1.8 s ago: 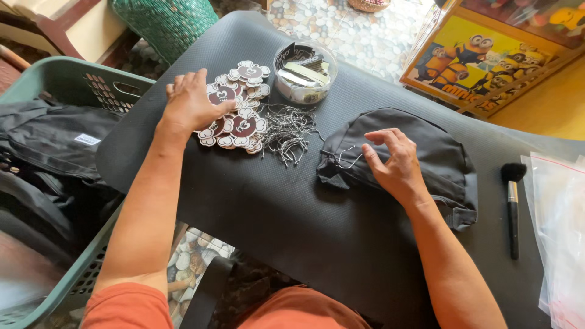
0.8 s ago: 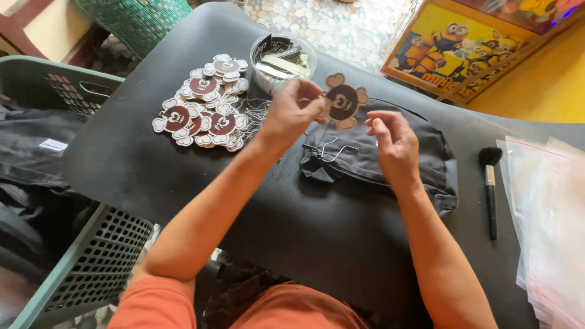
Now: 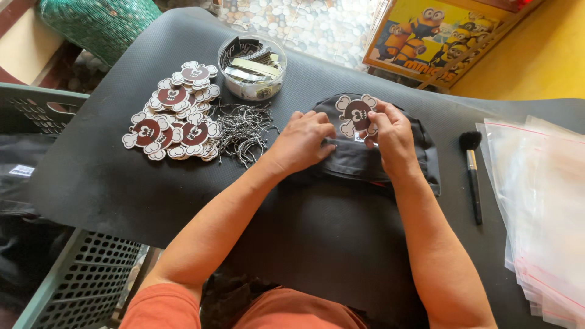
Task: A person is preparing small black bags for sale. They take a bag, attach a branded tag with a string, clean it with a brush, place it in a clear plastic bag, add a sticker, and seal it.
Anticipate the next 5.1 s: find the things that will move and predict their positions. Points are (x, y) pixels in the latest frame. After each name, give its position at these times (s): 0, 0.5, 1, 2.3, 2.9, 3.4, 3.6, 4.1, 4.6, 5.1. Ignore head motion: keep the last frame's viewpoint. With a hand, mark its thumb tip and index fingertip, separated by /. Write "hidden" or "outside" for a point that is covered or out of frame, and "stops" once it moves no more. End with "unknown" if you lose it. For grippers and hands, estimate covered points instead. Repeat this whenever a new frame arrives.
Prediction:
brown and white skull-shaped tag: (357, 115) (352, 116) (345, 121) (334, 120) (334, 117) (326, 117) stops
left hand: (333, 148)/(331, 140) (327, 133)/(330, 129) (328, 129)/(331, 126) (325, 122)/(326, 124) (324, 117)/(325, 116) stops
right hand: (371, 113)/(367, 102) (364, 116)/(361, 99) (357, 122)/(352, 105) (345, 121)/(339, 115) (344, 119)/(341, 112) (332, 126)/(333, 126) (331, 126)/(333, 125) (339, 126)/(335, 124) stops

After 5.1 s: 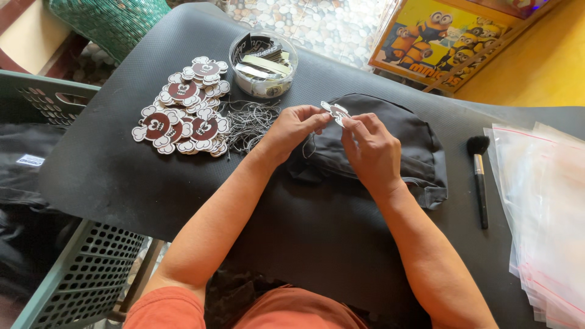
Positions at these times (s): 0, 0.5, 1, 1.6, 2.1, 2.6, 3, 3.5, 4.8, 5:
brown and white skull-shaped tag: (336, 112) (339, 113) (341, 113) (342, 118) (343, 122) (343, 125) (337, 135) (336, 136) (320, 151) (321, 151)
thin tag string: (310, 143) (311, 144) (310, 145) (311, 147) (314, 148) (331, 136) (317, 145) stops
left hand: (330, 115)/(331, 116) (332, 115)/(333, 114) (331, 114)/(330, 120) (333, 122)/(332, 126) (334, 124)/(333, 127) (335, 130)/(335, 132) (307, 124)/(304, 122) (319, 160)/(302, 150) (327, 137)/(325, 131) (332, 138)/(331, 133)
right hand: (348, 126)/(344, 123) (350, 127)/(343, 123) (346, 138)/(339, 128) (333, 129)/(335, 126) (335, 129)/(339, 130) (338, 133)/(346, 133) (337, 134)/(345, 134) (340, 131)/(345, 131) (336, 133)/(337, 137) (339, 131)/(340, 133)

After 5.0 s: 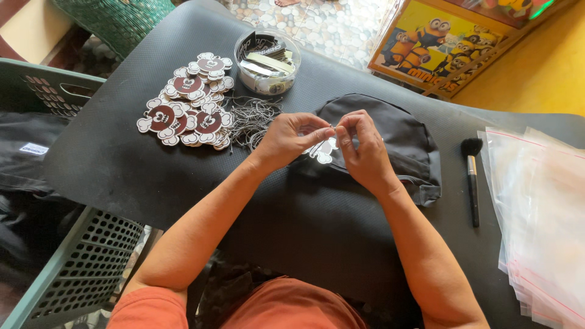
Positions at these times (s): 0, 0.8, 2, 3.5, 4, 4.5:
thin tag string: (323, 142) (329, 134) (332, 129) (321, 130) (322, 134) (320, 135)
right hand: (341, 128)/(341, 130) (339, 129)/(332, 115) (347, 126)/(342, 117) (338, 135)/(332, 123) (327, 139)/(322, 127) (324, 142)/(323, 131)

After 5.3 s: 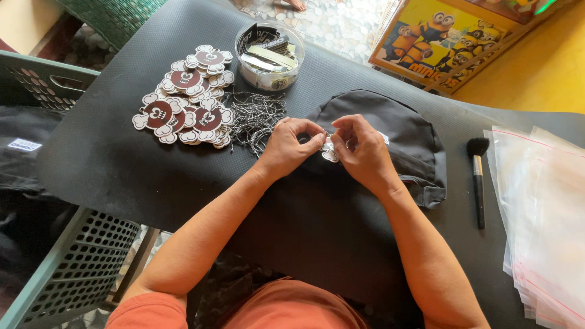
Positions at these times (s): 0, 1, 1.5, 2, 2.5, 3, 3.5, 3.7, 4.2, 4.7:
right hand: (334, 140)/(335, 126) (327, 132)/(325, 127) (329, 134)/(328, 129) (334, 130)/(332, 127) (333, 127)/(333, 126) (331, 128)/(332, 128) (330, 128)/(332, 126) (331, 130)/(333, 129) (328, 131)/(329, 126) (334, 131)/(335, 130)

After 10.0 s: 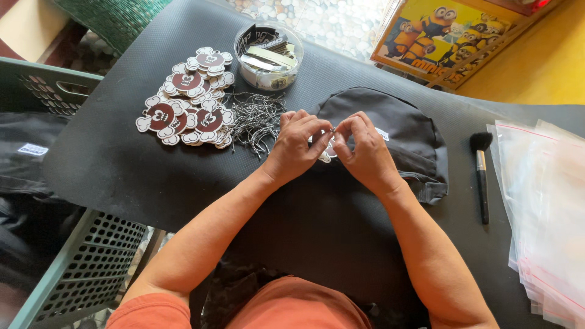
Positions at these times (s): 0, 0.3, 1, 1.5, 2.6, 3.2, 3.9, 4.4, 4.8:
brown and white skull-shaped tag: (330, 150) (331, 149) (339, 140) (341, 138) (343, 138) (338, 137) (337, 135) (338, 141) (338, 141)
thin tag string: (333, 131) (334, 134) (322, 137) (322, 145) (326, 150) (325, 153) (325, 149) (324, 156) (324, 156)
small black bag: (375, 143) (375, 143) (375, 143) (375, 143) (385, 151) stops
left hand: (334, 134)/(332, 131) (334, 139)/(334, 136) (326, 135)/(324, 131) (318, 120)/(322, 120) (340, 161)/(331, 129) (352, 139)/(338, 113) (339, 132)/(333, 113) (343, 117)/(341, 110) (349, 118)/(345, 114)
right hand: (338, 136)/(341, 134) (335, 143)/(335, 123) (330, 167)/(338, 119) (382, 140)/(398, 120) (411, 146)/(433, 134) (420, 144)/(433, 132) (428, 147)/(433, 131) (437, 142)/(437, 135) (408, 150)/(424, 135)

